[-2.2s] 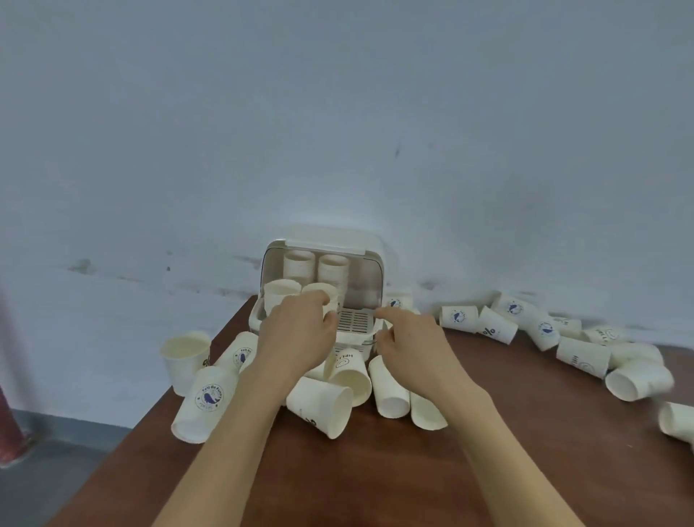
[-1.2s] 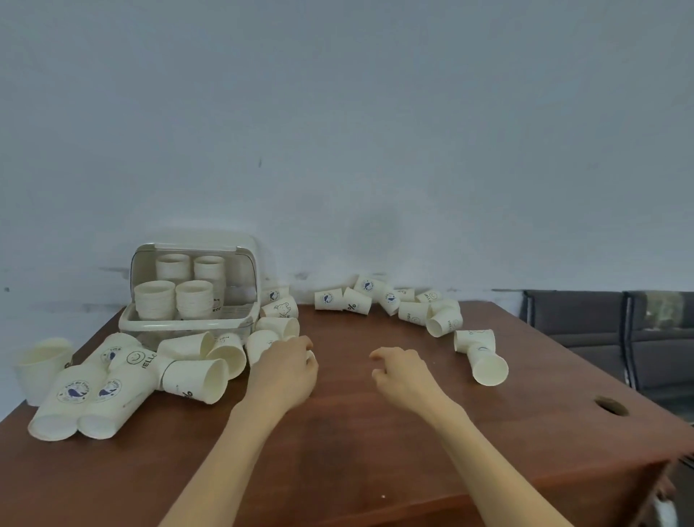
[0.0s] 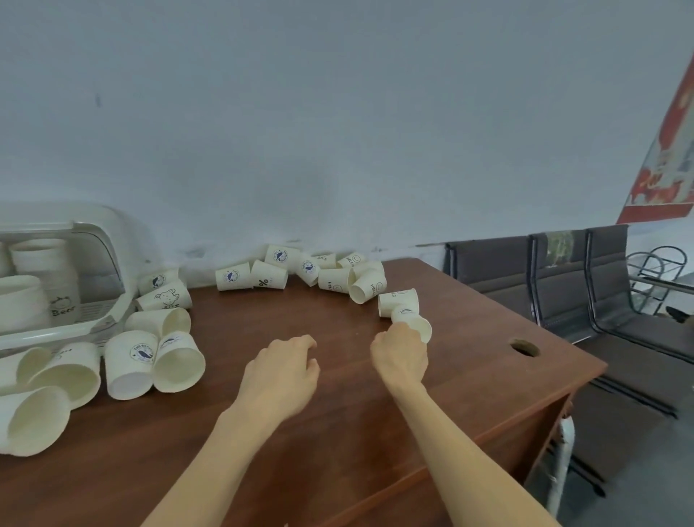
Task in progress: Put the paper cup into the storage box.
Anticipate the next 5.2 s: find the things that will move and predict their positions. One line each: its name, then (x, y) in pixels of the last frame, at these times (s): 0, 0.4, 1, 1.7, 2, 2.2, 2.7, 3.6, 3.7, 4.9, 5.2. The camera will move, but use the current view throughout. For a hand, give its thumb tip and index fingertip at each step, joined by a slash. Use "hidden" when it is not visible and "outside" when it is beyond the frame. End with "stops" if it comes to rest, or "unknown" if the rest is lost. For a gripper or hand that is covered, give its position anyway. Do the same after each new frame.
white paper cup with blue whale logo: (413, 324) (411, 319) (351, 302) (241, 309) (247, 310) (249, 308) (155, 295) outside outside outside outside
white paper cup with blue whale logo: (178, 361) (178, 361) (178, 361) (175, 347) (199, 340) (183, 340) (75, 317) outside outside outside outside
left hand: (313, 351)/(317, 334) (307, 342)/(312, 334) (269, 355)/(274, 347) (209, 345)/(201, 358) (199, 351)/(201, 355) (192, 356)/(196, 353) (92, 334)/(105, 343) outside outside outside outside
right hand: (391, 336)/(387, 345) (402, 324)/(401, 326) (353, 311)/(350, 323) (242, 337)/(242, 340) (249, 336)/(247, 331) (251, 332)/(251, 322) (171, 317)/(167, 311) (8, 233)/(2, 232) (6, 236)/(0, 235) (30, 295)/(11, 289) (20, 296)/(11, 290)

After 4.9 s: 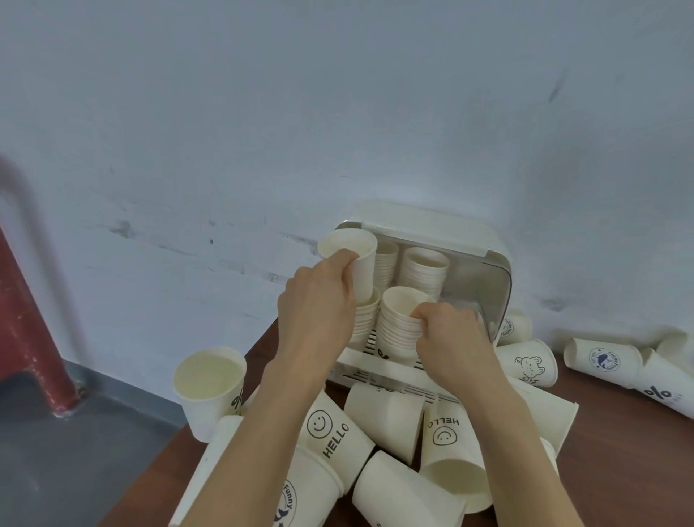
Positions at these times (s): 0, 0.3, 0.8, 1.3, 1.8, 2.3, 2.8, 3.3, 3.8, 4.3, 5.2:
white paper cup with blue whale logo: (404, 304) (406, 303) (418, 300) hidden hidden hidden hidden hidden hidden hidden hidden
white paper cup with blue whale logo: (349, 259) (353, 281) (354, 290) hidden hidden hidden hidden hidden hidden hidden hidden
white paper cup with blue whale logo: (549, 454) (549, 454) (549, 454) (549, 454) (549, 454) (549, 454) (549, 454) (549, 454) (549, 454) (549, 454) (542, 507)
stack of paper cups with percent sign: (400, 328) (400, 328) (410, 323) (454, 317) (453, 309) (469, 291) stops
stack of white paper cups: (363, 323) (363, 323) (362, 311) (359, 308) (364, 311) (402, 322) (468, 330) (460, 332) stops
left hand: (341, 264)/(358, 258) (339, 290)/(350, 285) (346, 310)/(354, 302) (345, 311)/(352, 305) (360, 311)/(354, 309) (400, 322)/(388, 325) (462, 326)/(459, 326) (468, 357)/(473, 292) (497, 476)/(495, 414) outside outside
right hand: (431, 330)/(408, 309) (422, 327)/(408, 311) (419, 329)/(417, 316) (468, 324)/(466, 309) (462, 318)/(467, 295) (477, 310)/(475, 322) (521, 316)/(527, 330) (524, 327)/(527, 337) (576, 507)/(562, 476) outside (532, 469)/(542, 451)

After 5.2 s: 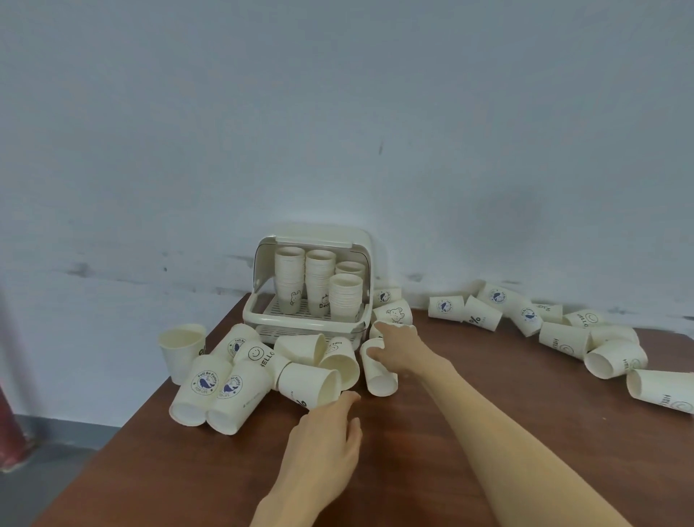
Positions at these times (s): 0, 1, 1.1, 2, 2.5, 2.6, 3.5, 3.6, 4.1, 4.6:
white paper cup with blue whale logo: (378, 367) (431, 362) (445, 359) (549, 354) (618, 366) (637, 367) (650, 375) (651, 374) (621, 369) (570, 352)
white paper cup with HELLO smiley: (616, 359) (616, 359) (616, 359) (616, 359) (616, 359) (616, 359) (607, 366) (604, 364) (576, 336) (481, 328)
left hand: (359, 410)/(366, 386) (398, 380)/(404, 361) (404, 381)/(410, 364) (505, 371)/(508, 357) (576, 362)/(581, 349) (586, 359)/(589, 351) (629, 345)/(618, 341) (628, 342)/(616, 338) (579, 313)/(569, 316) (480, 309)/(474, 315)
right hand: (371, 349)/(379, 342) (433, 364)/(436, 361) (447, 361)/(447, 358) (546, 355)/(545, 358) (619, 364)/(619, 372) (637, 367)/(644, 377) (646, 377)/(649, 384) (646, 378)/(650, 385) (617, 371)/(619, 375) (575, 357)/(573, 361)

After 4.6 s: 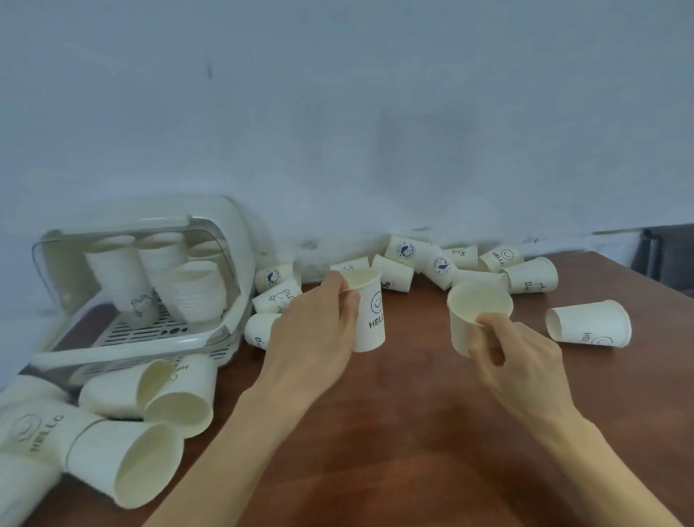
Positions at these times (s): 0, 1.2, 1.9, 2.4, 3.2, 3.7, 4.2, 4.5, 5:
white paper cup with blue whale logo: (477, 316) (127, 284) (135, 305) (141, 321) (146, 321) stops
white paper cup with HELLO smiley: (363, 310) (96, 304) (102, 328) (99, 326) (98, 325) (92, 328) (85, 330) stops
white paper cup with Bear drawing: (260, 331) (260, 331) (260, 331) (260, 331) (260, 331) (260, 331) (260, 331) (260, 331) (292, 336)
left hand: (351, 287)/(348, 296) (70, 289)/(80, 295) (74, 337)/(83, 330) (66, 340)/(74, 332) (64, 341)/(74, 332) (77, 307)/(82, 304) (172, 283)/(186, 287) (236, 290)/(248, 288) (264, 328)/(294, 316)
right hand: (483, 324)/(482, 326) (110, 264)/(117, 280) (122, 301)/(134, 320) (148, 327)/(147, 344) (149, 323)/(154, 327) (147, 310)/(152, 313) (250, 274)/(249, 267) (332, 257)/(332, 248) (328, 265)/(328, 263)

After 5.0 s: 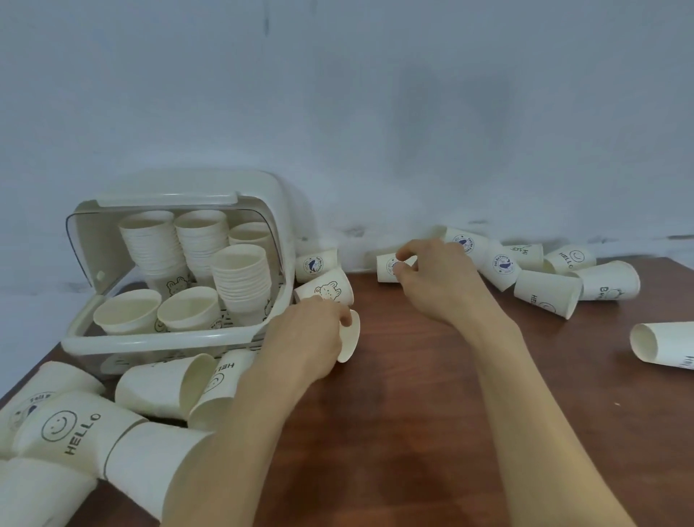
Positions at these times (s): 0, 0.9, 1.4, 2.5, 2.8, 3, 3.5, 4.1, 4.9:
white paper cup with Bear drawing: (345, 335) (381, 325) (409, 332) (613, 347) (599, 341) (589, 338) (523, 331) (327, 281) (172, 257)
white paper cup with HELLO smiley: (664, 344) (664, 344) (664, 344) (692, 341) outside (681, 329) (663, 296) (455, 296) hidden
left hand: (321, 326)/(352, 314) (357, 318)/(361, 306) (394, 303)/(386, 311) (592, 321)/(587, 330) (577, 312)/(572, 321) (569, 310)/(560, 317) (505, 304)/(496, 314) (307, 261)/(305, 273) (140, 228)/(149, 243)
right hand: (400, 259)/(396, 257) (403, 258)/(398, 250) (431, 269)/(425, 262) unknown

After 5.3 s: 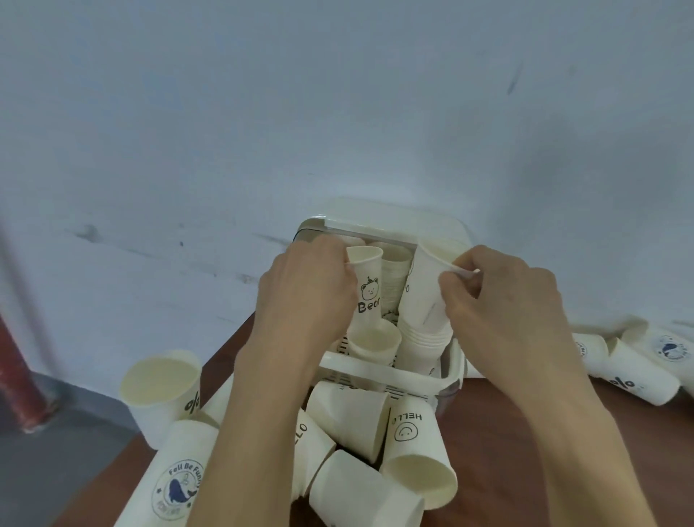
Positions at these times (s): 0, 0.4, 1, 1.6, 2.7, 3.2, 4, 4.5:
white paper cup with Bear drawing: (364, 286) (338, 279) (327, 305) (327, 319) (330, 321) (308, 324) stops
white paper cup with HELLO smiley: (432, 285) (405, 275) (372, 295) (370, 318) (366, 335) (372, 340) (381, 347) (381, 347)
left hand: (343, 257)/(352, 262) (315, 265)/(317, 281) (308, 298)/(304, 301) (307, 326)/(308, 318) (308, 318)/(310, 313) (371, 321)/(371, 333) outside outside/(691, 525)
right hand: (452, 272)/(448, 282) (433, 276)/(421, 281) (393, 304)/(386, 308) (396, 322)/(386, 329) (390, 350)/(377, 353) (436, 352)/(420, 335) outside outside

